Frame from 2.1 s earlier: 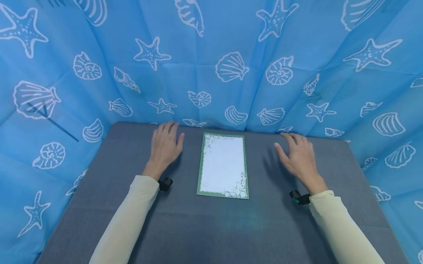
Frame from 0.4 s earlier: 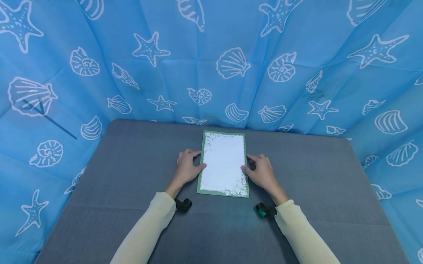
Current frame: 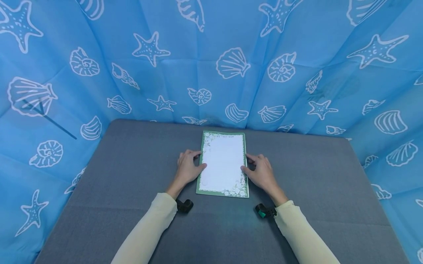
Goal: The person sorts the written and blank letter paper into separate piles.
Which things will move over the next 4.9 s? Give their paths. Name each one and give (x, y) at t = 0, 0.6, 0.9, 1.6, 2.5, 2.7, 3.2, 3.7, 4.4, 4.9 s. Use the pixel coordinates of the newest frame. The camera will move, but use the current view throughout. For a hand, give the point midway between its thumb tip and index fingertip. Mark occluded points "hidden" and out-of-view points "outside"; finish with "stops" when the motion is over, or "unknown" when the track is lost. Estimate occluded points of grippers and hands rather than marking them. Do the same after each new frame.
green-bordered letter paper: (223, 163) (223, 162) (223, 162) (225, 156) (188, 154) (180, 155) (172, 156) (171, 159) stops
left hand: (209, 157) (207, 157) (208, 154) (206, 153) (169, 150) (162, 151) (155, 151) (155, 153) (154, 155) (158, 152)
right hand: (248, 161) (248, 160) (248, 159) (253, 160) (216, 155) (208, 155) (198, 155) (196, 159) (197, 158) (205, 156)

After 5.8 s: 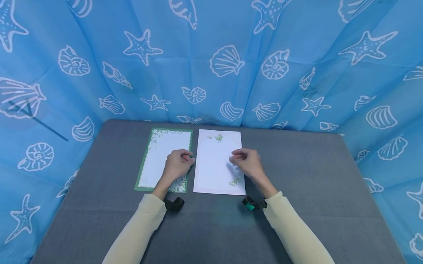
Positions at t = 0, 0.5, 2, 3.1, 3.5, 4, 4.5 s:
white letter paper with leaf motifs: (219, 161) (219, 161) (220, 161) (234, 156) (247, 156) (260, 156) (271, 158)
left hand: (197, 157) (203, 156) (204, 155) (215, 154) (227, 153) (240, 153) (251, 155)
right hand: (236, 156) (250, 159) (247, 159) (261, 156) (273, 154) (287, 154) (297, 156)

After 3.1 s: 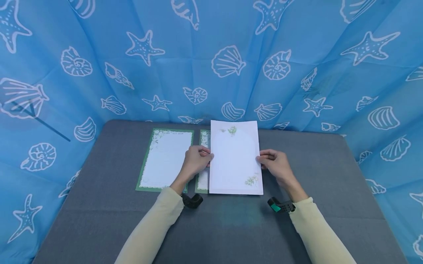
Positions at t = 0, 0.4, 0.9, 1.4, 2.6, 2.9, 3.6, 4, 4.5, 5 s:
white letter paper with leaf motifs: (235, 157) (248, 157) (261, 157) (272, 159) (275, 166) stops
left hand: (217, 154) (229, 154) (242, 154) (252, 156) (256, 163) (257, 162) (250, 157) (238, 157) (221, 155) (205, 152)
right hand: (262, 156) (275, 155) (288, 154) (298, 156) (302, 166) (302, 167) (294, 163) (279, 163) (260, 162) (251, 160)

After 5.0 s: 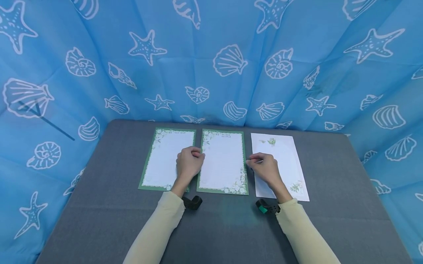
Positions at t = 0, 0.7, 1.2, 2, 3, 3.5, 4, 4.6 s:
green-bordered letter paper: (223, 161) (223, 161) (223, 161) (224, 160) (218, 153) (201, 153) (185, 154) (173, 156)
left hand: (207, 152) (206, 155) (207, 156) (208, 155) (199, 153) (182, 150) (166, 150) (156, 151)
right hand: (253, 160) (249, 159) (249, 159) (249, 158) (245, 157) (228, 155) (211, 155) (198, 156)

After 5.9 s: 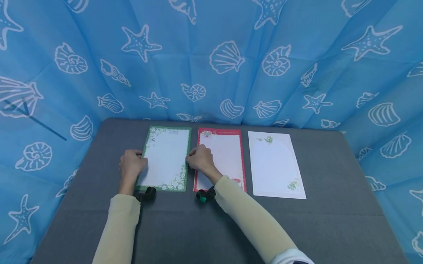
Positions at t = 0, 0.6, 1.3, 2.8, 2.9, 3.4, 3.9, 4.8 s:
red-bordered letter paper: (220, 159) (220, 159) (220, 159) (220, 161) (220, 161) (220, 160) (229, 157) (266, 160)
left hand: (146, 155) (160, 150) (197, 151) (203, 154) (204, 154) (204, 152) (212, 150) (247, 156)
right hand: (192, 160) (199, 155) (222, 153) (245, 157) (245, 157) (244, 155) (254, 156) (291, 157)

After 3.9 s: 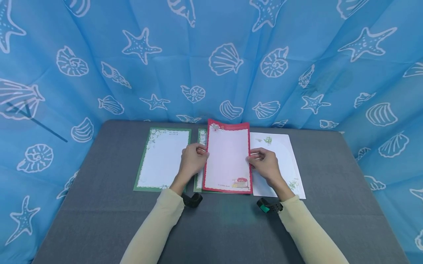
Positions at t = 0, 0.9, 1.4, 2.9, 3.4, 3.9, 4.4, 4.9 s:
red-bordered letter paper: (228, 157) (265, 160) (274, 163) stops
left hand: (212, 151) (247, 156) (255, 162) (256, 161) (242, 154) (226, 153) (214, 152) (204, 152)
right hand: (253, 156) (290, 157) (299, 160) (298, 162) (280, 159) (255, 159) (238, 157) (242, 154)

